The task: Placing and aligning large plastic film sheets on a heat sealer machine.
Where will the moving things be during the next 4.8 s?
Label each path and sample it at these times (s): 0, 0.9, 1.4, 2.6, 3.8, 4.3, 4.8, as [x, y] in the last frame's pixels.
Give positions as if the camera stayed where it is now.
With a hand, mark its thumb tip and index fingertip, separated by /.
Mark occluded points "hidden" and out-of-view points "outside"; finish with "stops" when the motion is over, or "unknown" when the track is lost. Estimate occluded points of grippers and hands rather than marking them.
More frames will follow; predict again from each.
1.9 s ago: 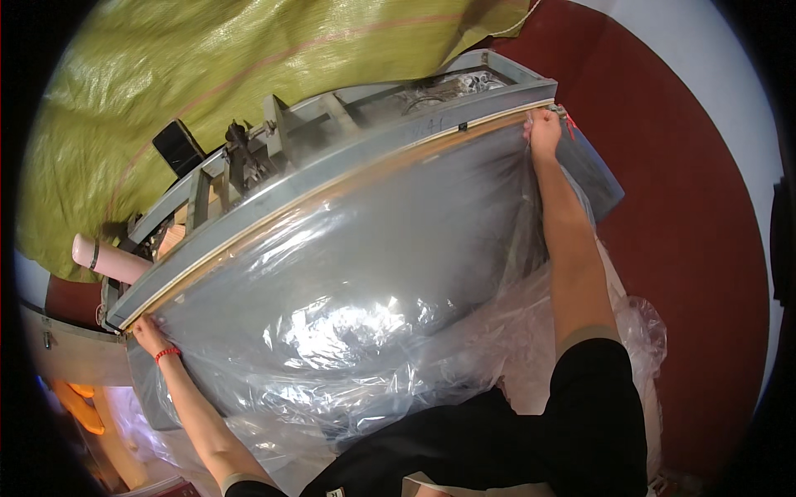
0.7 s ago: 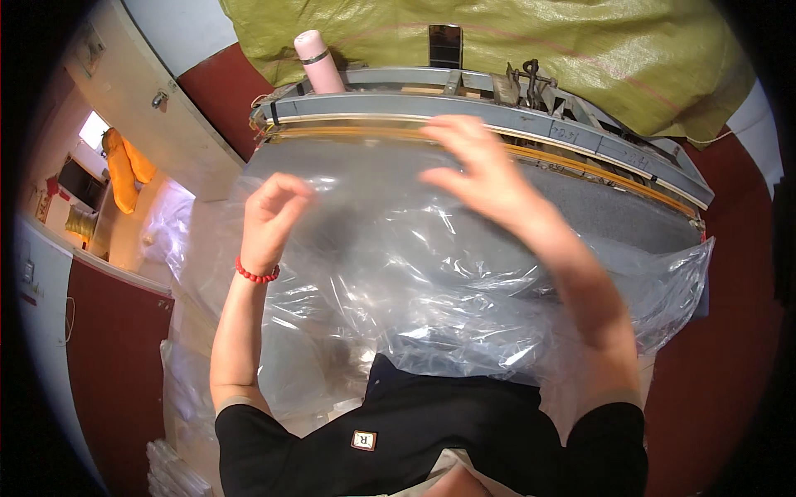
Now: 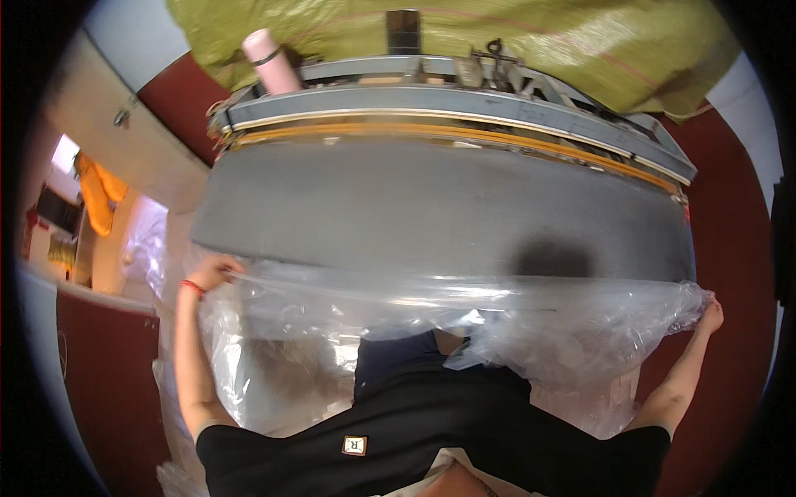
large clear plastic film sheet: [460, 317] [554, 285] [512, 288] [463, 294] [435, 284] [443, 288] [495, 265]
left hand: [233, 278]/[240, 273] [309, 141]/[309, 136] [573, 385]/[575, 381] [229, 248]/[228, 251] [327, 205]/[317, 194] [326, 195]/[314, 175] [260, 145]/[264, 148]
right hand: [712, 292]/[709, 295] [696, 266]/[696, 268] [695, 265]/[695, 268] [695, 261]/[699, 267] [695, 261]/[698, 267] [711, 275]/[708, 276] [712, 239]/[706, 239]

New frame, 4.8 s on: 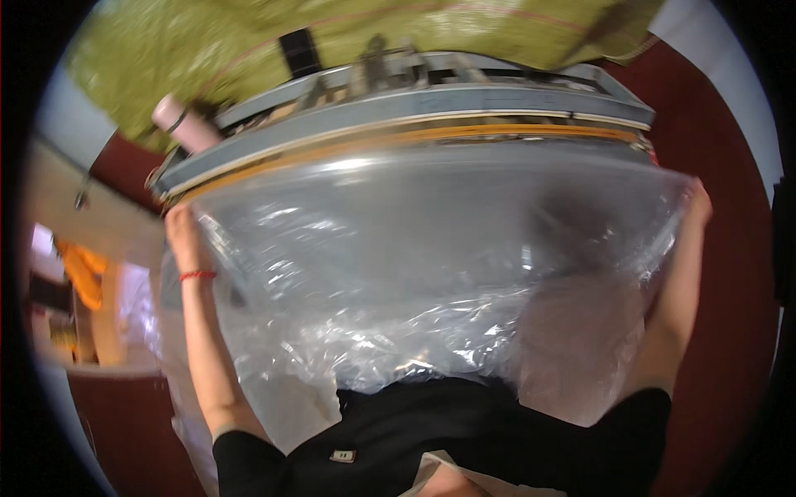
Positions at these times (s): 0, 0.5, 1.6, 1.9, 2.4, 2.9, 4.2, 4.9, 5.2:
large clear plastic film sheet: [429, 273] [428, 239] [338, 299] [336, 328] [395, 337] [430, 295] [470, 308] [410, 288] [409, 294]
left hand: [182, 212]/[187, 212] [186, 195]/[187, 201] [178, 276]/[174, 272] [196, 331]/[195, 322] [184, 341]/[186, 332] [181, 244]/[171, 239] [169, 325]/[181, 285] [238, 317]/[241, 320] [303, 366]/[303, 370]
right hand: [679, 177]/[672, 178] [620, 135]/[621, 141] [515, 103]/[517, 79] [260, 238]/[265, 239] [696, 219]/[692, 225] [664, 212]/[669, 217] [671, 215]/[670, 217] [664, 205]/[669, 210] [664, 207]/[668, 211]

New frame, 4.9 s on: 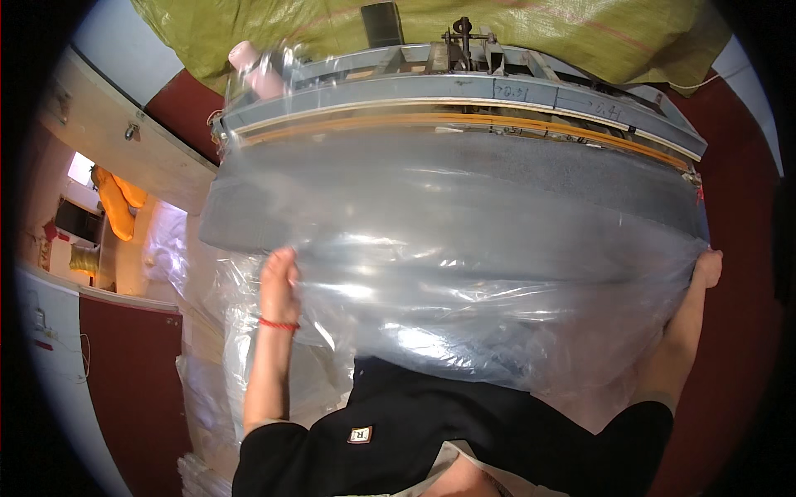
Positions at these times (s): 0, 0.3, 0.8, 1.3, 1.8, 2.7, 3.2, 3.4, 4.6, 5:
large clear plastic film sheet: [460, 261] [454, 276] [456, 260] [452, 268] [486, 256] [476, 231] [474, 261] [439, 257] [422, 258] [431, 260]
left hand: [287, 252]/[290, 256] [336, 316]/[334, 320] [354, 171]/[341, 149] [360, 174]/[353, 161] [300, 133]/[306, 140] [254, 142]/[264, 146] [339, 145]/[343, 155] [359, 153]/[361, 161] [331, 293]/[328, 291] [273, 183]/[260, 170]
right hand: [712, 247]/[715, 254] [711, 249]/[714, 255] [712, 250]/[715, 255] [711, 252]/[710, 261] [730, 220]/[728, 223] [682, 166]/[683, 170] [741, 238]/[746, 244] [676, 150]/[678, 140] [687, 203]/[682, 209] [711, 243]/[713, 249]

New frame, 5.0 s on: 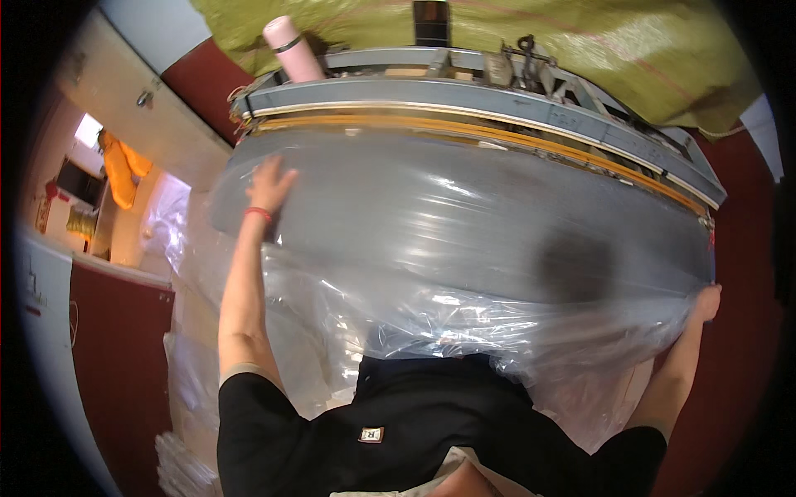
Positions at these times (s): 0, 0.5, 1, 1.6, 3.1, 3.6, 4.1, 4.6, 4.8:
large clear plastic film sheet: [454, 273] [523, 285] [539, 322] [459, 298] [494, 264] [514, 246] [498, 257] [453, 270] [441, 273]
left hand: [291, 173]/[278, 158] [559, 338]/[571, 323] [549, 339]/[567, 330] [174, 191]/[176, 189] [295, 132]/[299, 139] [291, 120]/[291, 128] [297, 130]/[299, 129] [311, 168]/[310, 165] [307, 172]/[304, 169]
right hand: [714, 281]/[714, 287] [713, 276]/[712, 281] [709, 271]/[707, 277] [711, 268]/[711, 274] [710, 233]/[709, 234] [697, 205]/[698, 212] [700, 203]/[691, 207] [647, 173]/[662, 150] [448, 180]/[461, 149]

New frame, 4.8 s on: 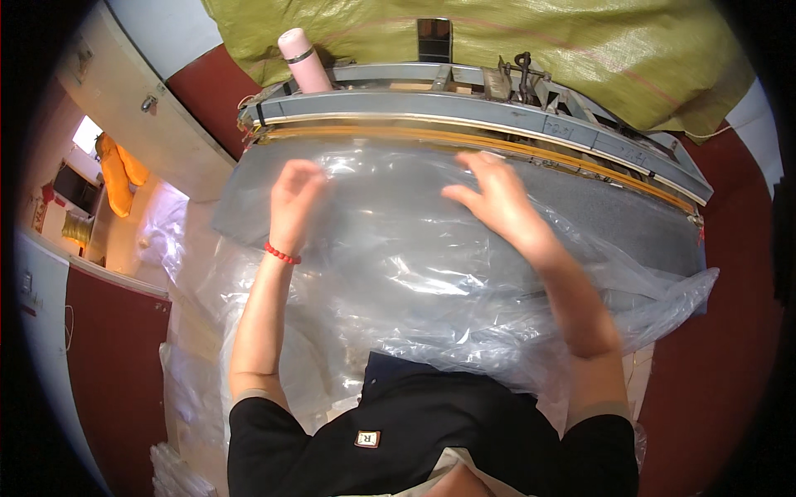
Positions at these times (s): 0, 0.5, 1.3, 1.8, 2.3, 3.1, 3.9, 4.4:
large clear plastic film sheet: [448, 273] [486, 282] [476, 281] [492, 288] [523, 290] [531, 315] [506, 261] [505, 264]
left hand: [322, 178]/[318, 175] [327, 288]/[320, 270] [298, 178]/[299, 185] [432, 298]/[451, 254] [465, 161]/[461, 162] [487, 185]/[484, 180] [362, 132]/[359, 134] [370, 157]/[360, 154]
right hand: [453, 187]/[465, 159] [647, 237]/[648, 241] [656, 247]/[656, 251] [667, 300]/[667, 307] [667, 308]/[666, 315] [681, 339]/[678, 345] [642, 184]/[644, 193] [650, 228]/[649, 243]

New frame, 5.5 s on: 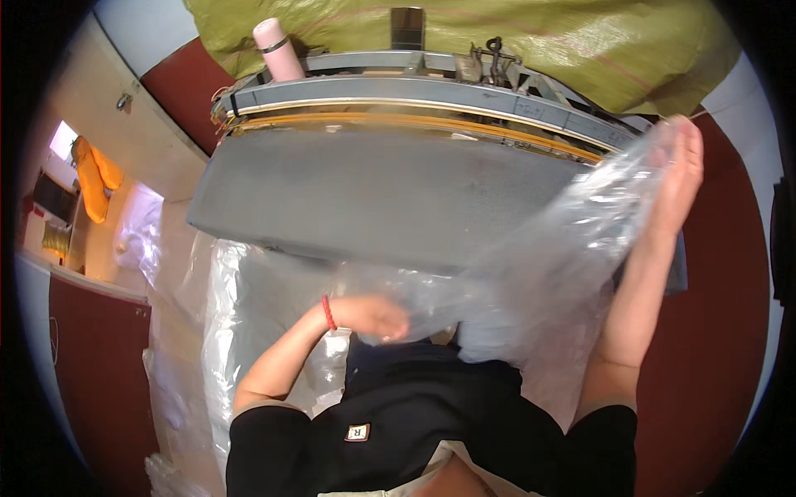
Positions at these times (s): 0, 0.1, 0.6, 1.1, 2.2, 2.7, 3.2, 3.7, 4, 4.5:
large clear plastic film sheet: [529, 280] [528, 283] [425, 237] [462, 245] [484, 280] [478, 289] [464, 279] [473, 278] [457, 275] [427, 264]
left hand: [401, 339]/[403, 339] [361, 338]/[363, 338] [222, 176]/[217, 182] [226, 157]/[212, 154] [511, 340]/[526, 309] [457, 357]/[482, 280] [401, 301]/[396, 268] [395, 272]/[406, 276] [251, 254]/[263, 232] [315, 207]/[315, 181]
right hand: [681, 125]/[672, 118] [694, 135]/[686, 128] [682, 229]/[681, 233] [679, 255]/[681, 256] [676, 249]/[676, 254] stops

